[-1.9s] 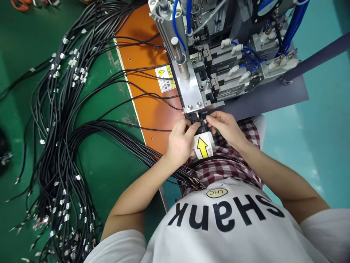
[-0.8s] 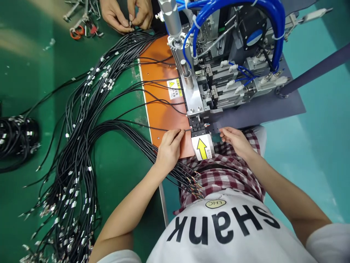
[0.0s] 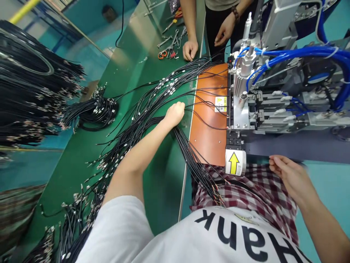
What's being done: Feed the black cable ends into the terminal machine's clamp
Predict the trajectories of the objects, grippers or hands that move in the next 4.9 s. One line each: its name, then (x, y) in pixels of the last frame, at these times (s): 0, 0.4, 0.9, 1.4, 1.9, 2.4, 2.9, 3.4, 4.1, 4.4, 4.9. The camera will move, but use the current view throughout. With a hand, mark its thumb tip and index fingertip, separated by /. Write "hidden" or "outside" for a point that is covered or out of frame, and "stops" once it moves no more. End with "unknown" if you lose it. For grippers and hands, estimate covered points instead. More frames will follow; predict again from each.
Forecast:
black cable with stripped end: (203, 121) (204, 105) (212, 117) stops
black cable with stripped end: hidden hidden (187, 144) (222, 152) (227, 151) (209, 138) (207, 140) (206, 142) stops
left hand: (182, 110)/(184, 110) (190, 110)/(192, 108) (182, 139)/(185, 139) (214, 153)/(217, 153) (225, 153)/(226, 149) (244, 150)/(244, 150) (243, 150)/(241, 150) (244, 144)/(241, 148) (247, 149)/(243, 148) (247, 149)/(243, 150) (245, 153)/(241, 153)
right hand: (274, 159)/(272, 159) (269, 157)/(267, 157) (265, 158)/(263, 160) (226, 185)/(215, 174) (243, 156)/(241, 155) (255, 146)/(253, 151) (248, 151)/(247, 150) (243, 151)/(243, 154) (247, 147)/(248, 150) (248, 148)/(246, 152) (246, 148)/(245, 151)

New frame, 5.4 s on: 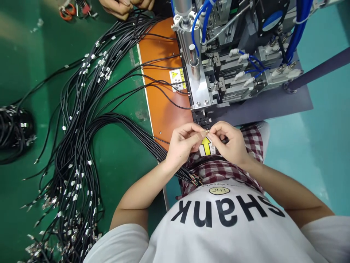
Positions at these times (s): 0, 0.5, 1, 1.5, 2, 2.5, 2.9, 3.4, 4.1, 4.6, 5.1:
black cable with stripped end: (162, 141) (163, 142) (164, 142) (165, 143) (164, 142) (164, 141) (164, 141) (164, 137) (166, 121) stops
left hand: (208, 134)/(205, 135) (211, 136)/(204, 136) (210, 135)/(204, 134) (210, 134)/(204, 134) (208, 133)/(203, 135) (206, 131)/(203, 134) (207, 132)/(203, 135) (208, 136)/(208, 134) (200, 121)/(204, 119) stops
right hand: (209, 136)/(211, 138) (208, 134)/(208, 134) (206, 132)/(207, 132) (206, 132)/(208, 133) (207, 132)/(208, 134) (207, 132)/(208, 133) (212, 130)/(211, 131) (211, 132)/(212, 135) (210, 115)/(213, 120) stops

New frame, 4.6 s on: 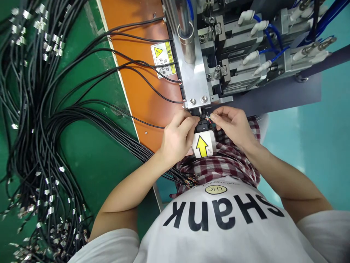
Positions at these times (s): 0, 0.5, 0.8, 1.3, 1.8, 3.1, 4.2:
black cable with stripped end: (149, 124) (150, 124) (149, 124) (148, 124) (148, 125) (148, 123) (146, 110)

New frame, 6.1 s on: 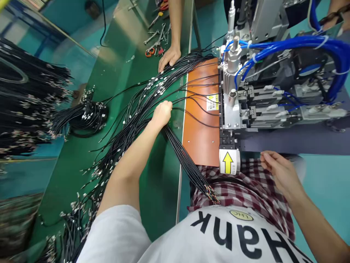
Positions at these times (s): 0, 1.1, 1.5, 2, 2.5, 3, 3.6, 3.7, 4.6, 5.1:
black cable with stripped end: hidden (190, 144) (195, 142) (196, 141) (195, 143) stops
right hand: (265, 154)/(264, 156) (240, 156)/(238, 152) (239, 149)/(236, 148) (238, 147)/(236, 148) (235, 148)/(235, 148) (233, 149)/(234, 152) (233, 150)/(234, 152) (233, 150)/(234, 153) (233, 149)/(232, 149) (234, 148)/(233, 149)

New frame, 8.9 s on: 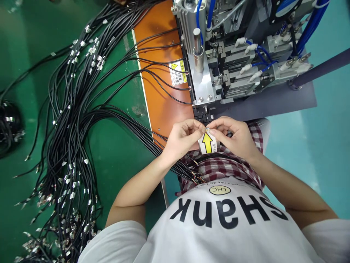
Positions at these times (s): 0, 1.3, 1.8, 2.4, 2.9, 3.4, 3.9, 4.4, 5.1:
black cable with stripped end: (160, 135) (164, 118) stops
left hand: (210, 131)/(206, 132) (199, 119)/(207, 115) (200, 119)/(208, 114) (202, 119)/(209, 115) (204, 120)/(210, 115) (202, 120)/(209, 115) stops
right hand: (210, 131)/(208, 128) (214, 111)/(217, 117) (214, 110)/(217, 116) (214, 111)/(217, 116) (216, 114)/(217, 115) (215, 118)/(215, 122) (218, 115)/(218, 117) (214, 113)/(213, 113) (217, 111)/(217, 114)

